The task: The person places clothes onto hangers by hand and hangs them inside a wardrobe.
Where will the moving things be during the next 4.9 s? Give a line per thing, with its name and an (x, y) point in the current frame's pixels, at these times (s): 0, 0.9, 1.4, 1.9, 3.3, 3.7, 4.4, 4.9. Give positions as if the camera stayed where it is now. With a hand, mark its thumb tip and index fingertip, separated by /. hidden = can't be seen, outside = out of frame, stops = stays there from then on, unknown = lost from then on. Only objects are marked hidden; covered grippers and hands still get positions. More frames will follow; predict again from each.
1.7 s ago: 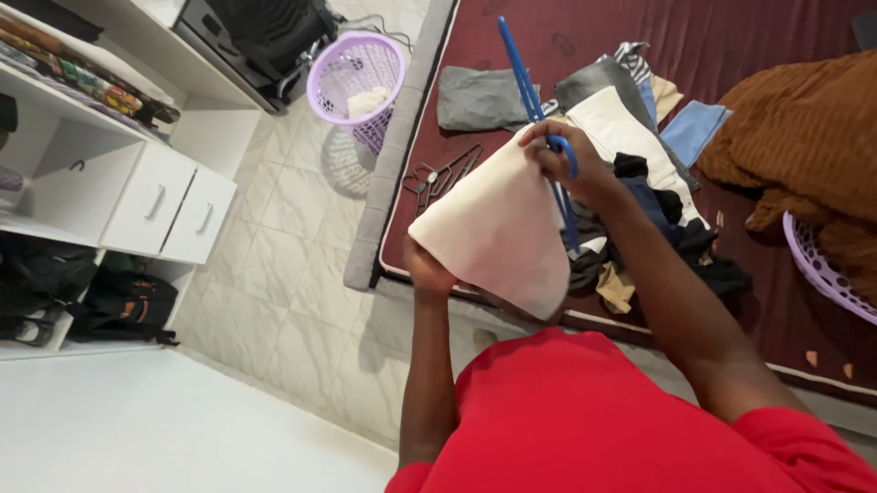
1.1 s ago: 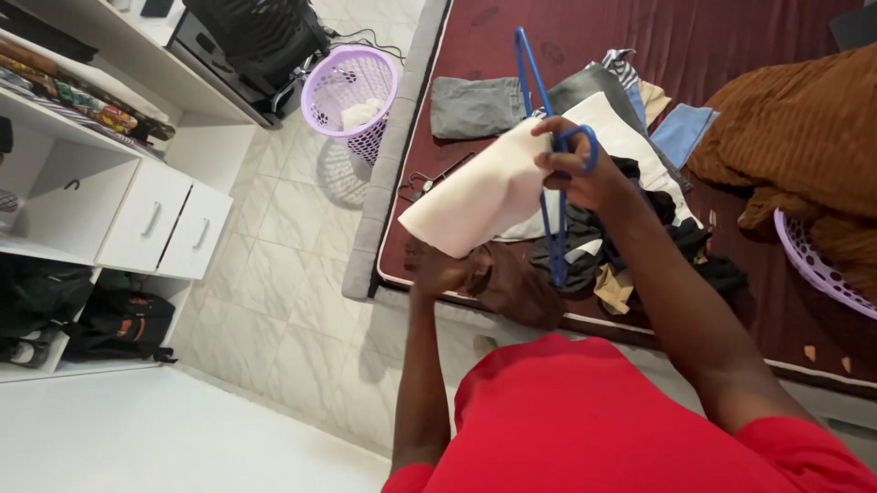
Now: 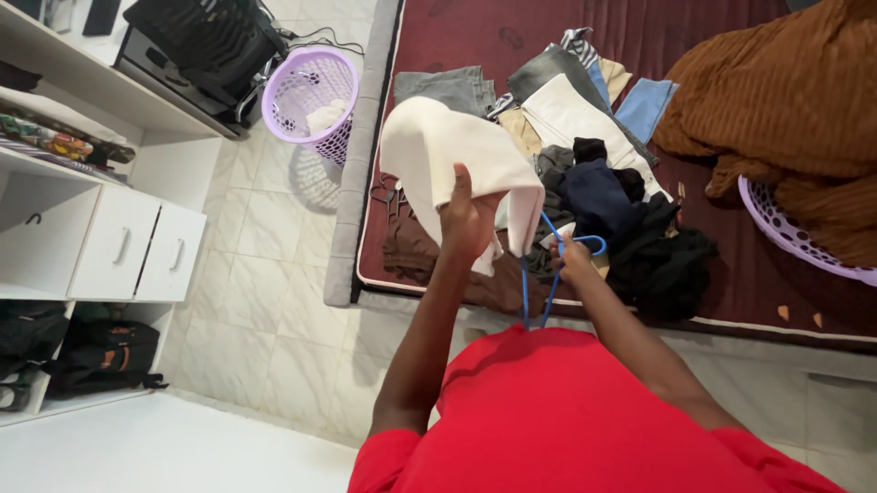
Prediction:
cream folded garment: (459, 157) (464, 171) (488, 191) (498, 258) (281, 384) (223, 350) (105, 301) (83, 294)
blue plastic hanger: (548, 253) (550, 217) (528, 209) (516, 235) (285, 337) (180, 337) (61, 261) (24, 267)
left hand: (456, 168)/(481, 150) (453, 191)/(453, 171) (526, 227)/(526, 230) (557, 279)/(548, 282) (266, 348)/(249, 336) (218, 359)/(215, 349) (67, 314)/(77, 316) (66, 305)/(70, 309)
right hand: (564, 222)/(550, 233) (566, 185)/(548, 188) (546, 184)/(536, 174) (500, 210)/(497, 214) (239, 307)/(236, 311) (155, 339)/(159, 348) (51, 243)/(57, 254) (10, 246)/(25, 257)

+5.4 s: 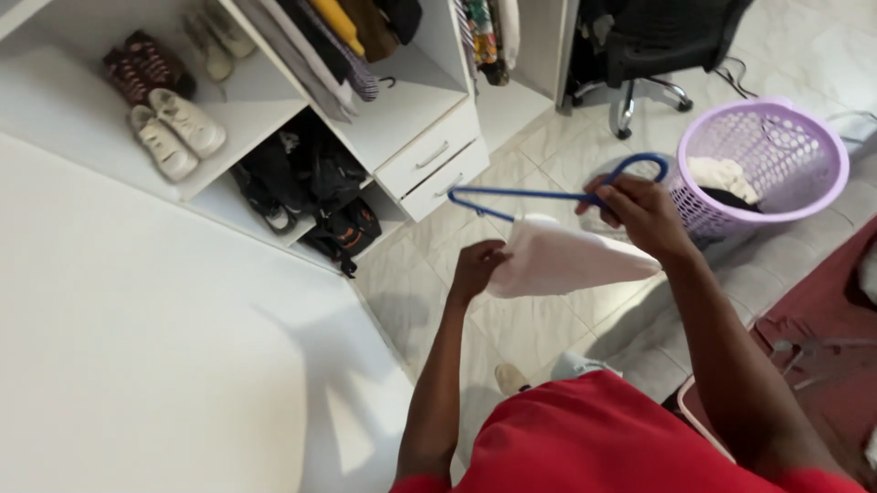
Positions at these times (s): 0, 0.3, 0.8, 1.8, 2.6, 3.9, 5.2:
cream folded garment: (565, 257) (578, 216) (614, 91) outside outside outside outside
blue plastic hanger: (565, 205) (579, 131) outside outside outside outside outside
left hand: (503, 254)/(502, 246) (510, 217)/(510, 212) (533, 136)/(528, 130) outside outside outside (659, 128)/(662, 130)
right hand: (600, 188)/(584, 193) (608, 146)/(594, 154) (613, 75)/(600, 63) outside outside outside (730, 139)/(724, 142)

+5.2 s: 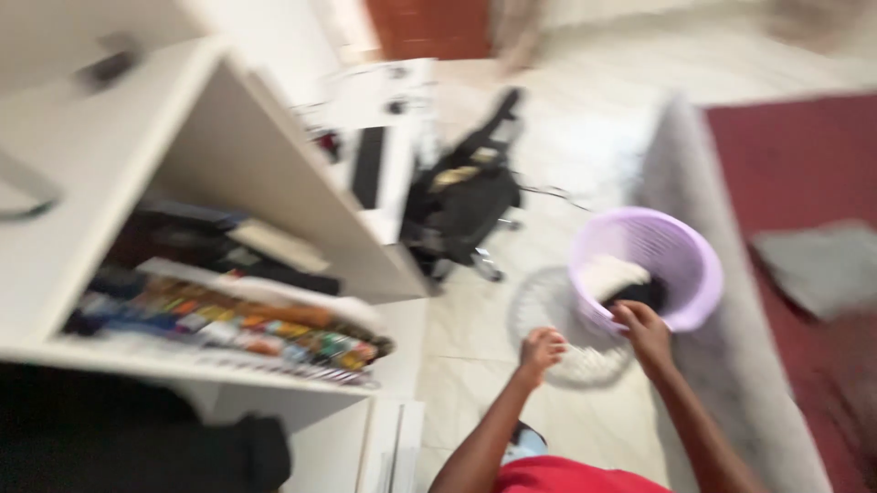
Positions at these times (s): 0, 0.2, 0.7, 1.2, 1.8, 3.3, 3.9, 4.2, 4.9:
left hand: (554, 330)/(556, 325) (605, 359)/(607, 361) outside outside outside outside outside outside outside
right hand: (621, 310)/(615, 307) (698, 413)/(688, 406) outside outside outside outside outside outside outside

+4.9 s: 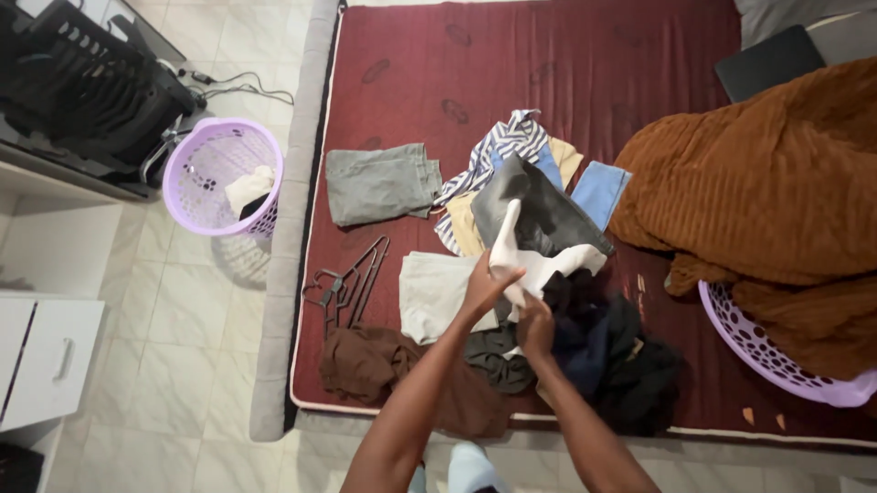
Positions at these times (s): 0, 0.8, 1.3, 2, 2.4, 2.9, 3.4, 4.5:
white folded garment: (528, 260) (470, 259) (322, 354) (101, 447) (148, 443) (253, 437) (240, 380) (205, 451)
black plastic hanger: (343, 290) (343, 290) (343, 290) (343, 290) (343, 290) (343, 290) (341, 303) (307, 327)
thin dark hanger: (360, 274) (360, 274) (360, 274) (360, 274) (360, 274) (360, 274) (360, 274) (296, 313)
left hand: (512, 274)/(497, 261) (422, 293)/(426, 279) (283, 400)/(281, 373) (207, 458)/(201, 436) outside/(214, 464) (245, 465)/(238, 434) (233, 379)/(217, 360) (175, 491)/(180, 449)
right hand: (521, 303)/(524, 289) (485, 311)/(461, 315) (371, 338)/(320, 347) outside outside/(9, 452) (299, 320)/(305, 314) (322, 319)/(330, 302) (310, 305)/(310, 312)

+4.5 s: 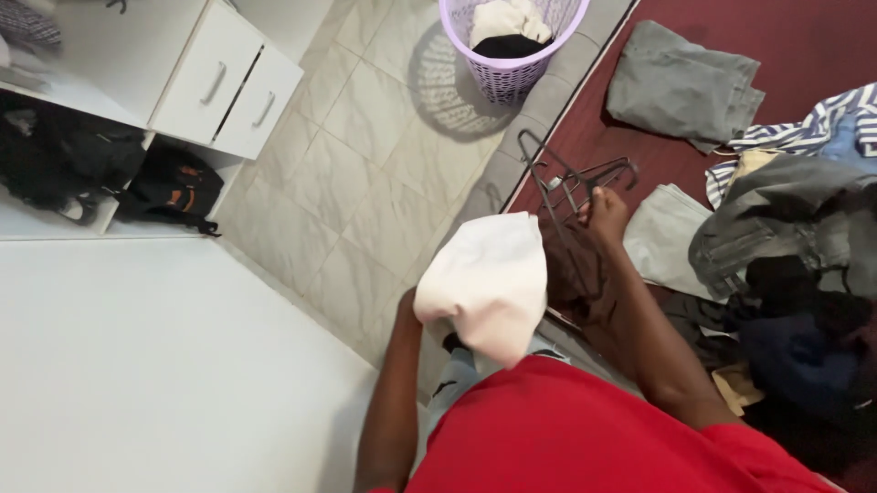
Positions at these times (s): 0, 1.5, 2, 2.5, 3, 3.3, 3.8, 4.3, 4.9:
white folded garment: (486, 281) (446, 368) (473, 372) (459, 392) (456, 380) (456, 369) (464, 387) (459, 392) (460, 377)
black plastic hanger: (573, 205) (539, 323) (553, 275) (549, 271) (539, 286) (560, 305) (542, 278) (544, 274) (540, 294)
thin dark hanger: (569, 185) (606, 197) stops
left hand: (488, 313)/(488, 273) (462, 352)/(461, 303) (479, 368)/(479, 319) (468, 380)/(468, 331) (470, 357)/(469, 311) (469, 346)/(468, 304) (470, 362)/(470, 322) (462, 359)/(463, 321) (461, 337)/(464, 305)
right hand: (600, 188)/(589, 194) (535, 287)/(532, 300) (573, 257)/(560, 265) (571, 253)/(558, 263) (554, 263)/(546, 276) (564, 274)/(557, 286) (561, 264)/(552, 270) (566, 258)/(555, 266) (546, 269)/(537, 281)

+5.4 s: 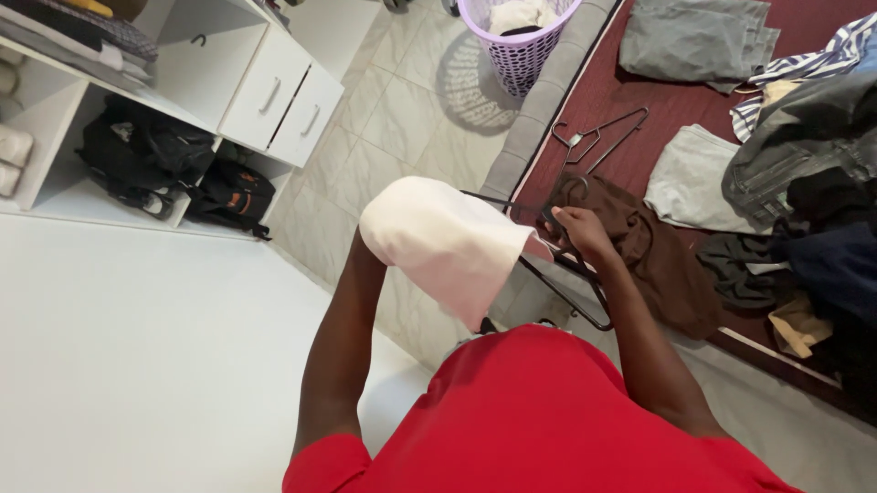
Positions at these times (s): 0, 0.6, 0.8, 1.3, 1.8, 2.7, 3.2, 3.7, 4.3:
white folded garment: (445, 244) (473, 253) (477, 259) (480, 272) (503, 266) (512, 248) (521, 243) (537, 223) (494, 241)
black plastic hanger: (551, 244) (545, 222) (529, 222) (501, 232) (519, 239) (534, 225) (554, 190) (578, 175) (522, 212)
left hand: (450, 208)/(456, 200) (483, 227)/(487, 228) (492, 233)/(496, 236) (496, 241)/(499, 249) (514, 236)/(515, 250) (510, 239)/(509, 212) (481, 243)/(501, 230) (484, 223)/(485, 222) (473, 200)/(477, 198)
right hand: (557, 209)/(550, 225) (571, 198)/(555, 214) (551, 209)/(541, 219) (535, 232)/(533, 240) (558, 242)/(560, 250) (555, 249)/(547, 219) (564, 215)/(553, 214) (589, 199)/(574, 195) (544, 226)/(540, 219)

